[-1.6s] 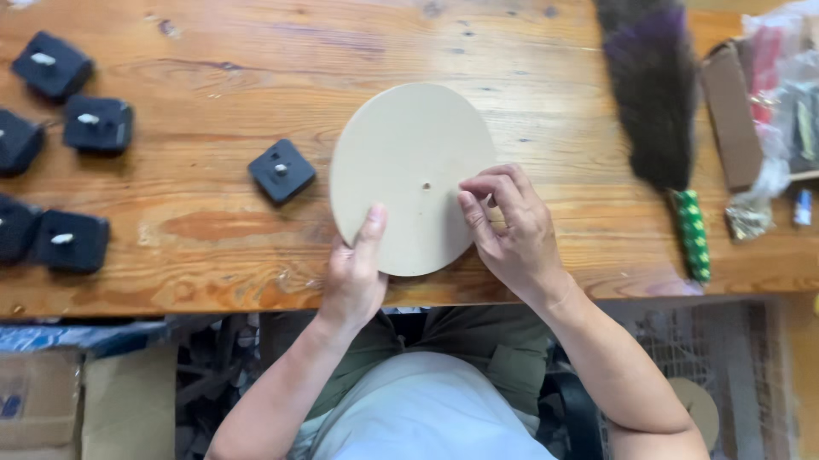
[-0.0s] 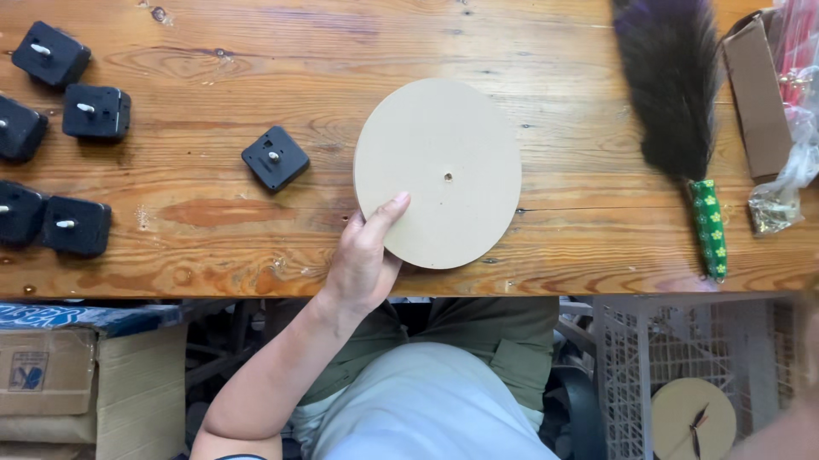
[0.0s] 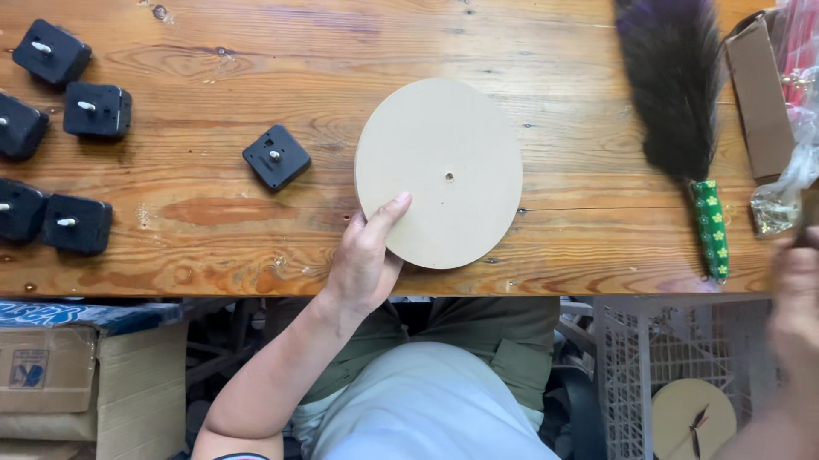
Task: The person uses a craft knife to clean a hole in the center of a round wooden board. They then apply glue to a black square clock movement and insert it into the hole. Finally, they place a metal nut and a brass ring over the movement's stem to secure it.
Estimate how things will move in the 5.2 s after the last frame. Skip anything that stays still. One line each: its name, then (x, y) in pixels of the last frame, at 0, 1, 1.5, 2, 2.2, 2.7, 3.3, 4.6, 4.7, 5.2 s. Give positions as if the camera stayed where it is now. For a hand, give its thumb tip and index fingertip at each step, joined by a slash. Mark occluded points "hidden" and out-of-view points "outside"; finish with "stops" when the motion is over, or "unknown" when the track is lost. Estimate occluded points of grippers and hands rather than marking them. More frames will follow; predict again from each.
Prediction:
small black cutting tool: (806, 224) (473, 189) (473, 187) (469, 189) (468, 188) (490, 181) (477, 164) (496, 171) (496, 187) (483, 235)
right hand: (772, 260)/(777, 245) (494, 206)/(469, 185) (489, 202)/(468, 181) (486, 206)/(465, 185) (483, 204)/(461, 183) (496, 191)/(490, 162) (444, 164)/(459, 169) (472, 181)/(479, 163) (461, 180)/(470, 170) (484, 206)/(450, 172)

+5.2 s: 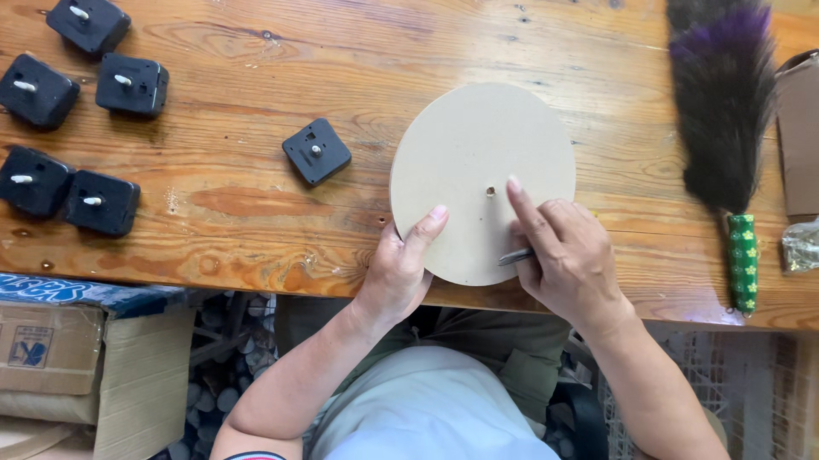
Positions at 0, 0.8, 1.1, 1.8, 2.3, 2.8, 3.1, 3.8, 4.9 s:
round wooden board: (482, 184) (569, 217) (527, 211) (496, 211) stops
small black cutting tool: (527, 253) (665, 242) (672, 223) (535, 232) (525, 225) (525, 228) (520, 227) stops
left hand: (439, 205)/(448, 190) (492, 284)/(522, 236) (489, 257)/(518, 232) (507, 321)/(495, 231) (504, 307)/(496, 233) stops
right hand: (528, 223)/(501, 186) (710, 238)/(651, 208) (666, 234)/(657, 209) (539, 237)/(538, 227) (529, 233)/(528, 220) (529, 238)/(530, 223) (524, 237)/(522, 221) stops

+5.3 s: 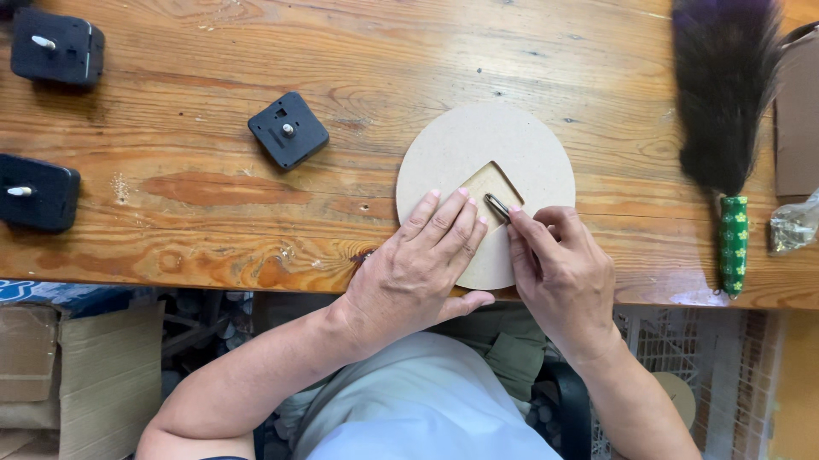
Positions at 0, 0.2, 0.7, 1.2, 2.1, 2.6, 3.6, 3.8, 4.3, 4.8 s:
small black cutting tool: (509, 216) (510, 216) (510, 218) (509, 220) (514, 222) (514, 222) (507, 220) (515, 213) (511, 218) (528, 222)
right hand: (515, 227)/(514, 208) (513, 228)/(511, 208) (515, 227)/(507, 211) (517, 233)/(514, 216) (517, 230)/(515, 218) (515, 232)/(514, 213) (511, 227)/(508, 209) (515, 220)/(518, 204) (514, 227)/(513, 208) (531, 233)/(533, 215)

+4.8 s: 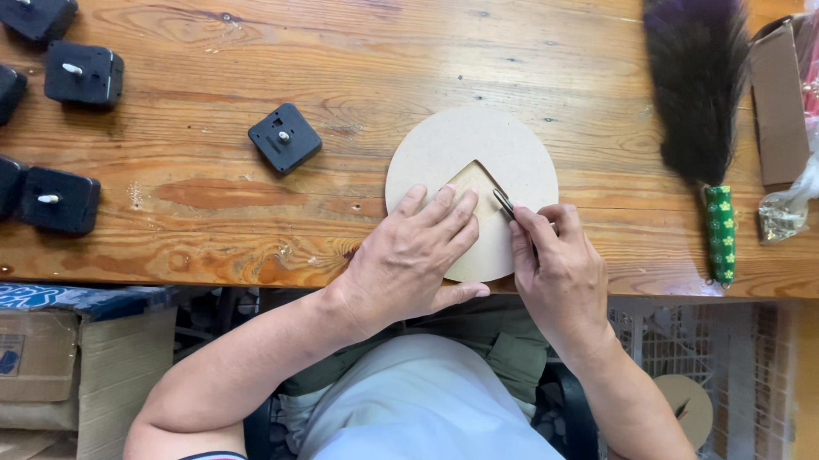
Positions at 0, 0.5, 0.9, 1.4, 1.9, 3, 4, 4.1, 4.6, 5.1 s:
round wooden board: (472, 194) (471, 195) (470, 194) (470, 194) (472, 195) (471, 194) (473, 195) (477, 192) (491, 166) (438, 172)
small black cutting tool: (513, 216) (515, 214) (505, 212) (543, 218) (561, 229) (588, 245) (589, 252) (598, 241) (593, 189) (503, 213)
left hand: (489, 295)/(476, 218) (478, 283)/(466, 197) (478, 282)/(465, 198) (491, 288)/(474, 191) (503, 271)/(480, 165) (477, 262)/(458, 188) (475, 299)/(463, 196) (485, 295)/(470, 200) (450, 218)/(481, 166) (377, 194)/(400, 186)
right hand: (516, 226)/(518, 209) (519, 220)/(516, 206) (509, 217)/(507, 207) (542, 228)/(547, 212) (559, 237)/(562, 216) (584, 251)/(587, 231) (578, 260)/(591, 224) (563, 256)/(590, 204) (559, 189)/(567, 151) (489, 216)/(489, 181)

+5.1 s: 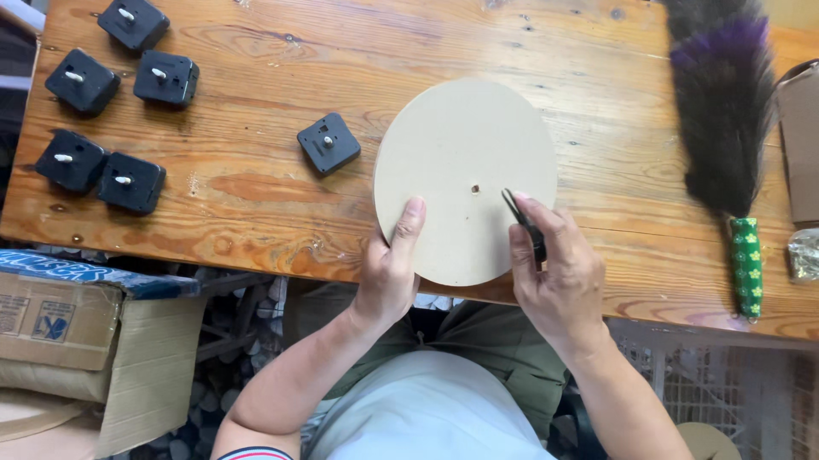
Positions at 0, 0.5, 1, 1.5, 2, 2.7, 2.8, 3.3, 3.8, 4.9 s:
round wooden board: (466, 181) (463, 189) (464, 191) (464, 193) (465, 192) (467, 191) (466, 192) (467, 194) (470, 194) (474, 197)
small black cutting tool: (525, 224) (499, 223) (491, 222) (498, 225) (494, 220) (493, 215) (492, 213) (490, 211) (525, 204) (524, 207)
left hand: (409, 196)/(430, 192) (411, 211)/(428, 208) (415, 214)/(434, 215) (418, 214)/(436, 224) (415, 209)/(434, 218) (420, 215)/(439, 226) (421, 216)/(440, 227) (422, 214)/(443, 227) (424, 214)/(445, 223) (415, 215)/(439, 221)
right hand: (512, 226)/(514, 193) (501, 231)/(489, 205) (500, 233)/(483, 208) (502, 235)/(490, 208) (504, 230)/(489, 206) (503, 227)/(487, 203) (501, 228)/(487, 202) (499, 226)/(487, 200) (485, 204)/(518, 186) (490, 204)/(527, 191)

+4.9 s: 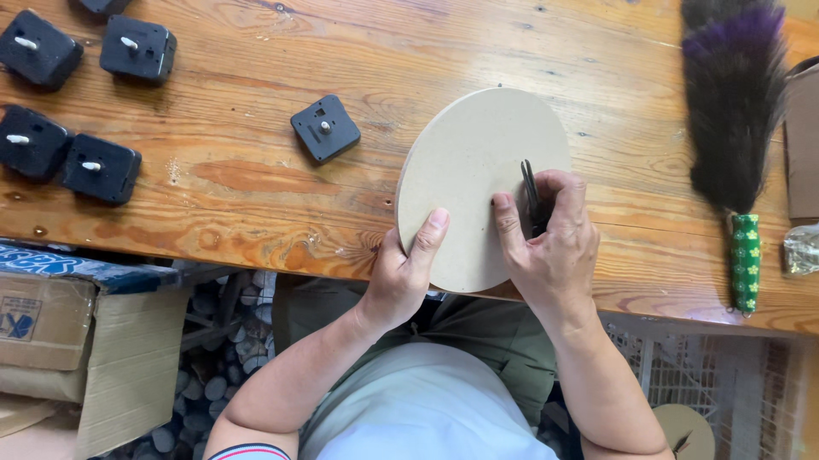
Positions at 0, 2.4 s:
round wooden board: (484, 189) (471, 172)
left hand: (421, 209)/(445, 213) (412, 160)/(430, 147)

